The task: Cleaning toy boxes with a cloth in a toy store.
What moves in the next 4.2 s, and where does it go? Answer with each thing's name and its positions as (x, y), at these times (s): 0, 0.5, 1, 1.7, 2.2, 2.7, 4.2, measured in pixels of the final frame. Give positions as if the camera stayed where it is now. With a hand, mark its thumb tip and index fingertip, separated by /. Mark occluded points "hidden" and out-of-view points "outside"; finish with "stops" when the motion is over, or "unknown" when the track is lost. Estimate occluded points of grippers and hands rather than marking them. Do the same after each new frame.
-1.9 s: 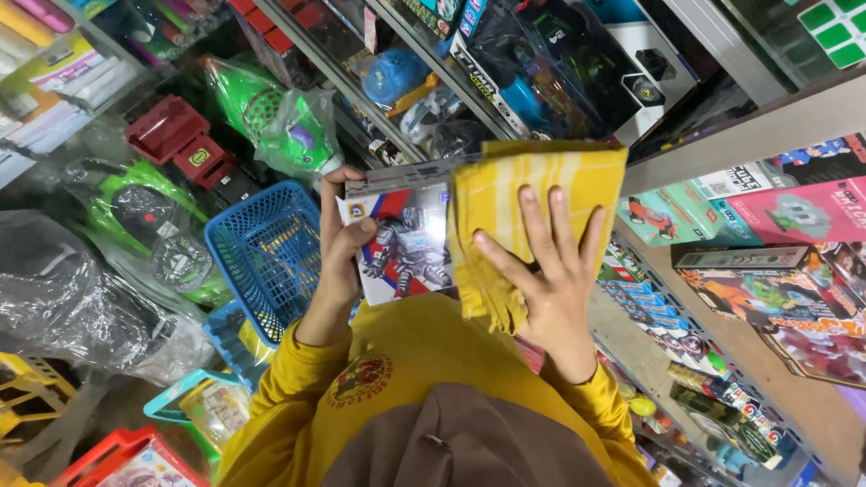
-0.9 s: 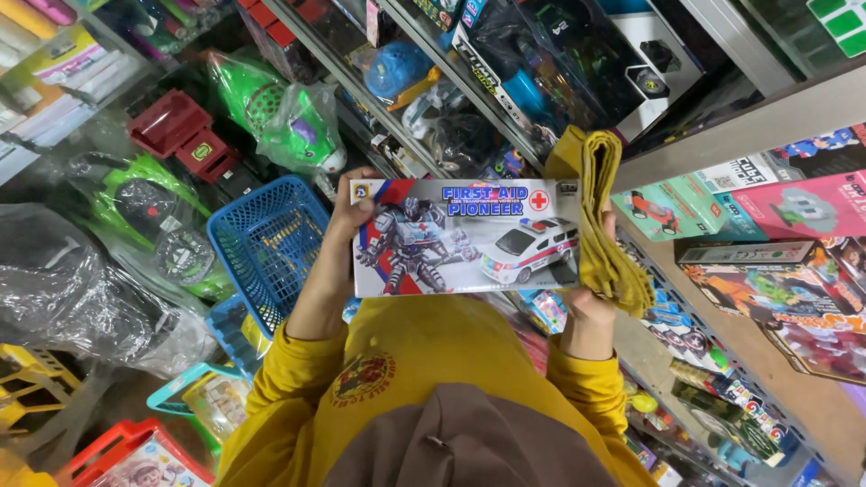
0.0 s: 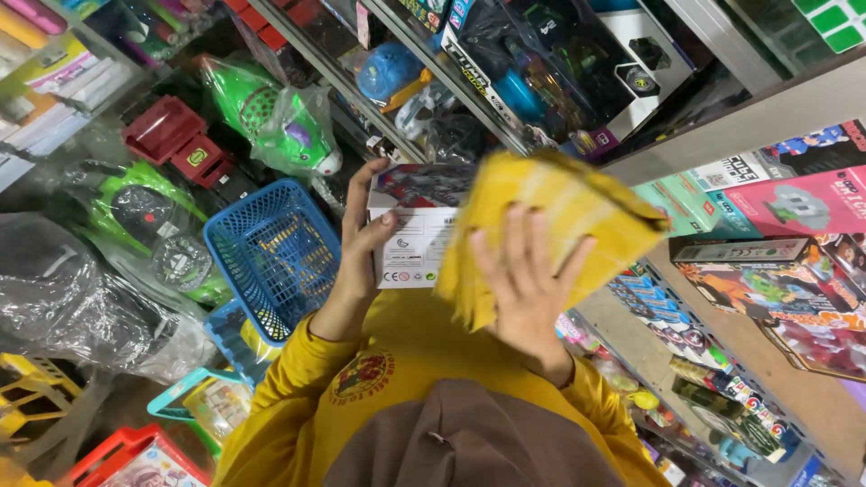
white ambulance robot toy box: (467, 225) (459, 217) (475, 223) (482, 210) (489, 221) (468, 206) (490, 224)
yellow striped cloth: (544, 233) (556, 221) (503, 262) (513, 234) (475, 235) (477, 228) (493, 248)
left hand: (390, 216)/(380, 157) (376, 213)/(369, 166) (385, 221)/(377, 174) (382, 202)/(382, 168) (376, 201)/(390, 171) (347, 197)/(373, 162) (373, 213)/(391, 173)
right hand: (507, 260)/(509, 218) (487, 276)/(483, 236) (476, 292)/(461, 263) (471, 272)/(447, 244) (438, 273)/(425, 224) (451, 279)/(411, 259) (463, 281)/(438, 254)

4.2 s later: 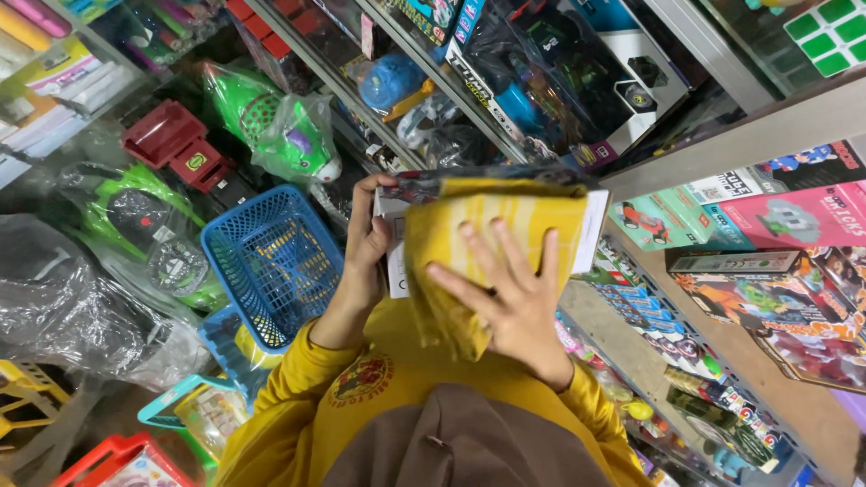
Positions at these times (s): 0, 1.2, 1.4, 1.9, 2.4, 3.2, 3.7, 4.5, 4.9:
white ambulance robot toy box: (487, 230) (465, 226) (465, 222) (468, 235) (478, 229) (462, 224) (468, 220) (471, 231) (463, 228)
yellow striped cloth: (490, 254) (529, 242) (567, 217) (606, 233) (627, 228) (535, 232) (524, 252) (507, 257) (534, 233)
left hand: (373, 219)/(390, 181) (349, 219)/(375, 175) (351, 221)/(375, 176) (350, 209)/(377, 180) (409, 298)/(380, 172) (378, 204)/(375, 170) (379, 206)/(378, 174) (393, 228)/(376, 181) (397, 229)/(376, 179)
right hand: (460, 287)/(436, 260) (482, 279)/(478, 241) (492, 270)/(495, 233) (620, 284)/(593, 217) (663, 259)/(630, 193) (481, 271)/(487, 227) (459, 295)/(450, 270) (462, 288)/(455, 258) (468, 292)/(460, 248)

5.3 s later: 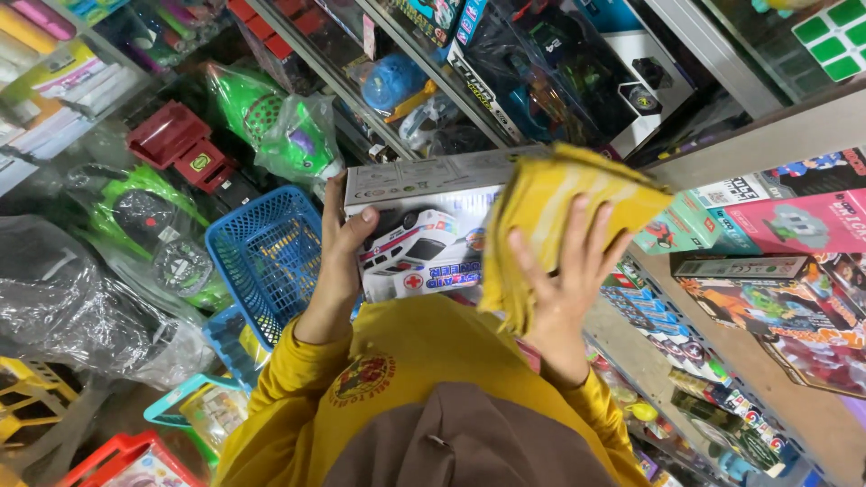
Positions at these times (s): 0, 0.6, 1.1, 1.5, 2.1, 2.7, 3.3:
white ambulance robot toy box: (463, 222) (461, 209) (473, 225) (413, 208) (388, 200) (389, 154) (272, 59)
yellow striped cloth: (566, 223) (545, 229) (496, 258) (541, 173) (608, 58) (609, 68) (609, 68)
left hand: (374, 211)/(361, 165) (373, 201)/(361, 159) (385, 220)/(369, 173) (328, 215)/(321, 172) (272, 206)/(298, 180) (259, 184)/(319, 166) (176, 142)/(183, 103)
right hand: (503, 260)/(525, 220) (463, 280)/(465, 250) (475, 278)/(453, 250) (485, 229)/(484, 187) (575, 100)/(596, 37) (497, 144)/(484, 72) outside

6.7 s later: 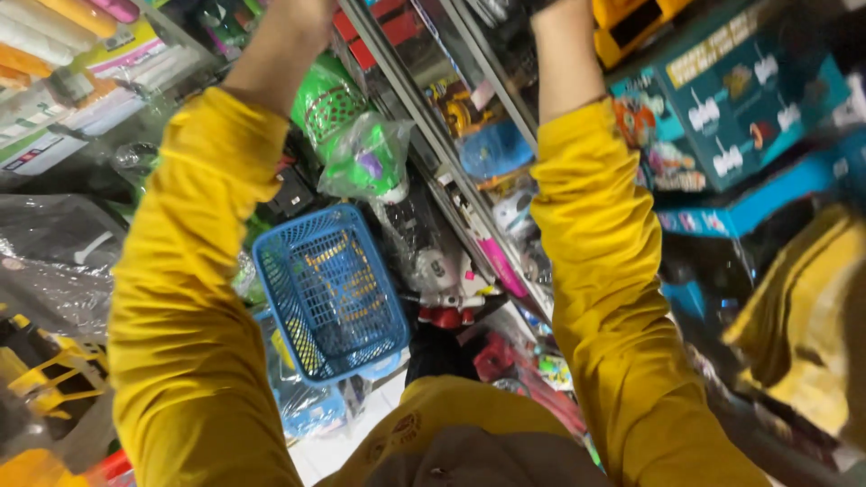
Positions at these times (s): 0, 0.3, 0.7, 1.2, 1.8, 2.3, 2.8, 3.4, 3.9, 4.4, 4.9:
blue and purple toy car package: hidden (641, 308) (641, 308) (641, 308) (641, 308) (641, 308) (641, 308) (656, 305) (662, 307) (629, 293) (647, 316)

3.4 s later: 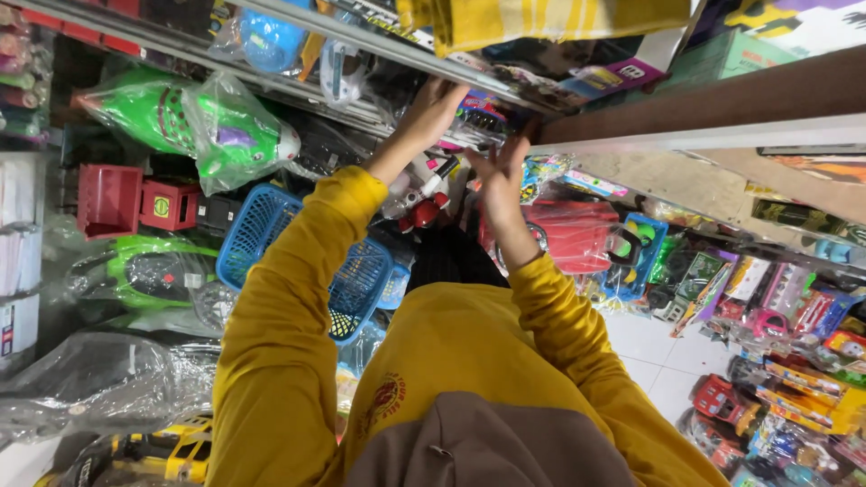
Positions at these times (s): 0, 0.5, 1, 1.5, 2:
blue and purple toy car package: (480, 115) (483, 114) (479, 117) (476, 134) (467, 155)
left hand: (468, 79)/(471, 67) (465, 105)/(458, 83) (454, 77)/(469, 92) (445, 129)/(446, 99) (423, 195)/(418, 156)
right hand: (469, 158)/(516, 123) (469, 177)/(521, 128) (497, 142)/(520, 130) (484, 179)/(502, 160) (469, 216)/(477, 189)

